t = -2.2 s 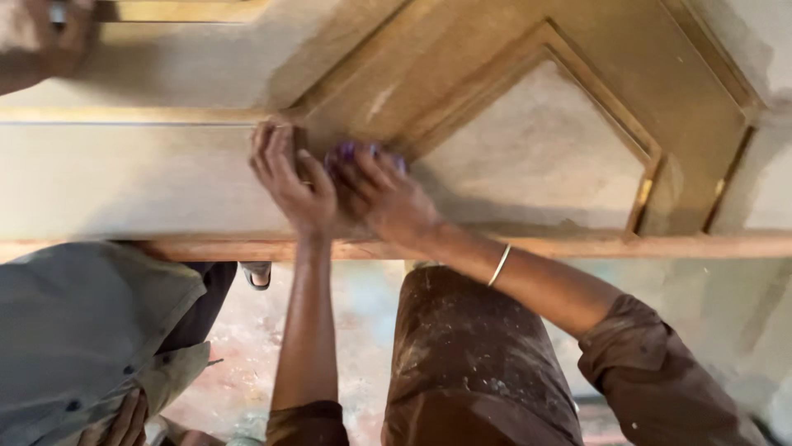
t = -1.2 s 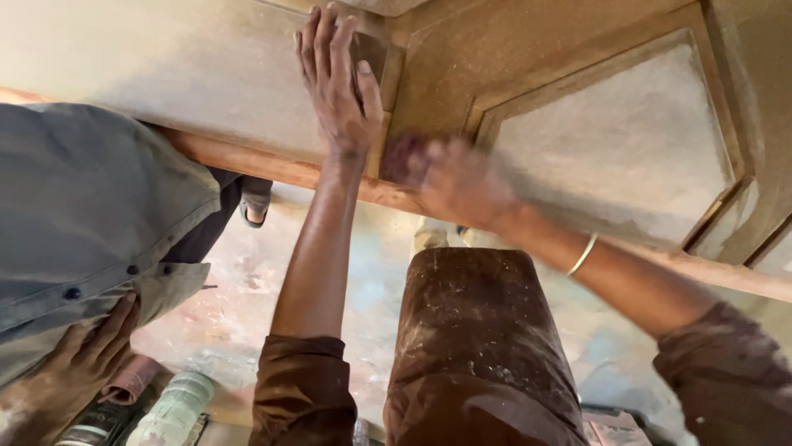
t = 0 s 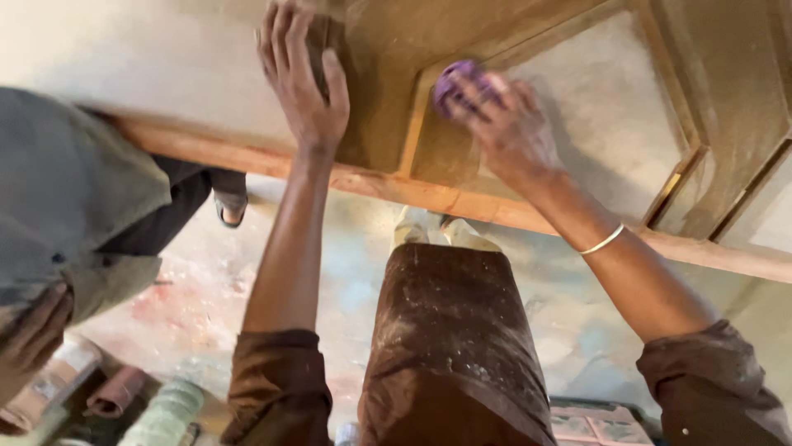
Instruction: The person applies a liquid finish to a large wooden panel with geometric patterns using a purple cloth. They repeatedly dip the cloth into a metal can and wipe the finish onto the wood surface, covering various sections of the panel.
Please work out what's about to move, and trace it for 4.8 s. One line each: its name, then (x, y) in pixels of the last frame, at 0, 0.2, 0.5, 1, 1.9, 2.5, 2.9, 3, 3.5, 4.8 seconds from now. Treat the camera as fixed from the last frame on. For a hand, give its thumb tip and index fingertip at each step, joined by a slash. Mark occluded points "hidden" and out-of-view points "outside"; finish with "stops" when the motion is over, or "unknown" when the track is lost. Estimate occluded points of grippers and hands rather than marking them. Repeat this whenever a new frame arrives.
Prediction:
purple cloth: (463, 89) (600, 27) (664, 133) (622, 68) (577, 172) (492, 126) (498, 106) (436, 115) (483, 89) (745, 136)
left hand: (328, 52)/(305, 11) (366, 73)/(349, 28) (430, 121)/(432, 73) (486, 175)/(494, 136) (444, 205)/(440, 178) (445, 163)/(440, 127) (430, 139)/(430, 102) (439, 128)/(439, 89) (441, 113)/(444, 74) (591, 137)/(616, 95)
right hand: (492, 129)/(457, 102) (589, 74)/(578, 29) (638, 170)/(652, 123) (614, 107)/(627, 61) (578, 210)/(560, 170) (501, 180)/(482, 139) (489, 154)/(500, 123) (437, 169)/(440, 132) (478, 130)/(476, 99) outside

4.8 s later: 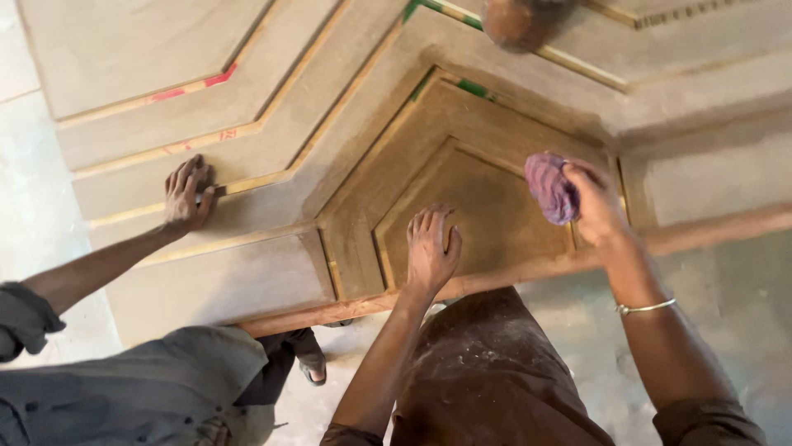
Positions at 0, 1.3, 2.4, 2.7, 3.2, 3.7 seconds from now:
purple cloth: (551, 187) outside (485, 122) (300, 233) (254, 239) (291, 227)
left hand: (453, 229)/(450, 207) (477, 166)/(468, 149) (330, 261)/(317, 247) (257, 256)/(241, 244) (226, 251)/(213, 241) (209, 255)/(200, 245)
right hand: (571, 165)/(565, 157) outside (474, 135)/(466, 117) (307, 239)/(295, 223) (271, 243)/(250, 231) (289, 232)/(280, 225)

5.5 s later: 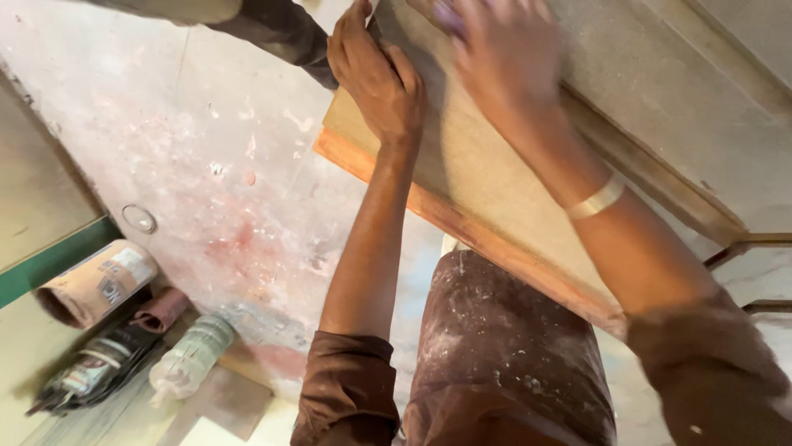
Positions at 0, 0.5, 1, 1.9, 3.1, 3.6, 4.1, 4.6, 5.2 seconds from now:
purple cloth: (450, 17) hidden hidden (719, 241) (391, 3) (642, 222) (359, 88) (348, 108) (604, 283)
left hand: (385, 47)/(363, 2) (392, 49)/(366, 6) (390, 41)/(363, 12) (516, 125)/(516, 87) (372, 97)/(362, 64) (352, 67)/(349, 41) (283, 80)/(310, 62) (270, 108)/(298, 85) (309, 109)/(307, 75)
right hand: (481, 54)/(487, 31) (454, 31)/(459, 13) (479, 45)/(488, 40) (690, 250)/(696, 228) (422, 55)/(394, 5) (621, 244)/(633, 203) (371, 127)/(336, 94) (373, 142)/(335, 114) (575, 290)/(596, 265)

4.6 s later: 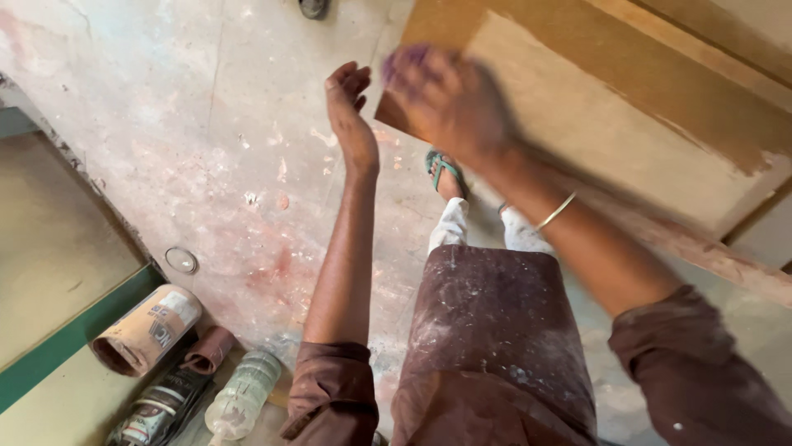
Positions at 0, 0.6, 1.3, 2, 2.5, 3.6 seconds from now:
purple cloth: (410, 69) (700, 207) (754, 187) (558, 69) (549, 28) (732, 280)
left hand: (332, 86)/(351, 66) (374, 74)/(365, 46) (402, 77)/(380, 44) (393, 71)/(374, 44) (402, 72)/(376, 46) (470, 119)/(426, 86)
right hand: (435, 102)/(398, 77) (665, 224)/(689, 188) (722, 218)/(759, 169) (560, 110)/(547, 64) (539, 81)/(537, 23) (726, 298)/(745, 273)

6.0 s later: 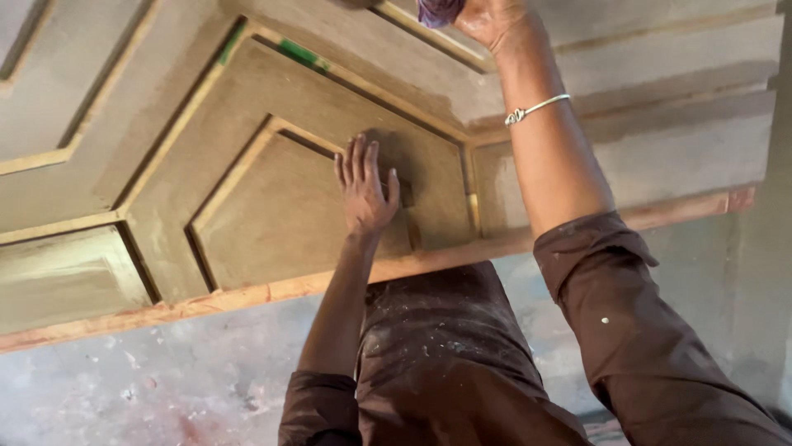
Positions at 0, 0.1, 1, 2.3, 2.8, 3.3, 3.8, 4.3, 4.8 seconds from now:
purple cloth: hidden (473, 46) (532, 210) (674, 155) (592, 152) (509, 148) (675, 196) (633, 160) (589, 124)
left hand: (390, 170)/(371, 139) (412, 182)/(396, 151) (458, 176)/(445, 146) (461, 166)/(450, 134) (461, 167)/(452, 135) (457, 168)/(446, 135) (472, 169)/(459, 137) stops

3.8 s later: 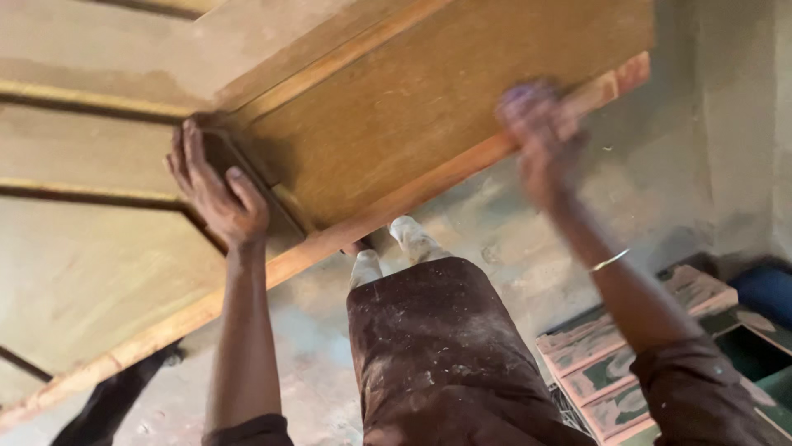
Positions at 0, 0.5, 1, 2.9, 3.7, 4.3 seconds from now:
purple cloth: (528, 103) (459, 73) (385, 42) (296, 62) outside outside
left hand: (229, 166)/(190, 129) (235, 161)/(201, 127) (238, 162)/(199, 123) (231, 165)/(161, 139) (228, 170)/(174, 136) outside
right hand: (526, 134)/(514, 114) outside (408, 64)/(385, 51) (321, 55)/(304, 26) outside outside

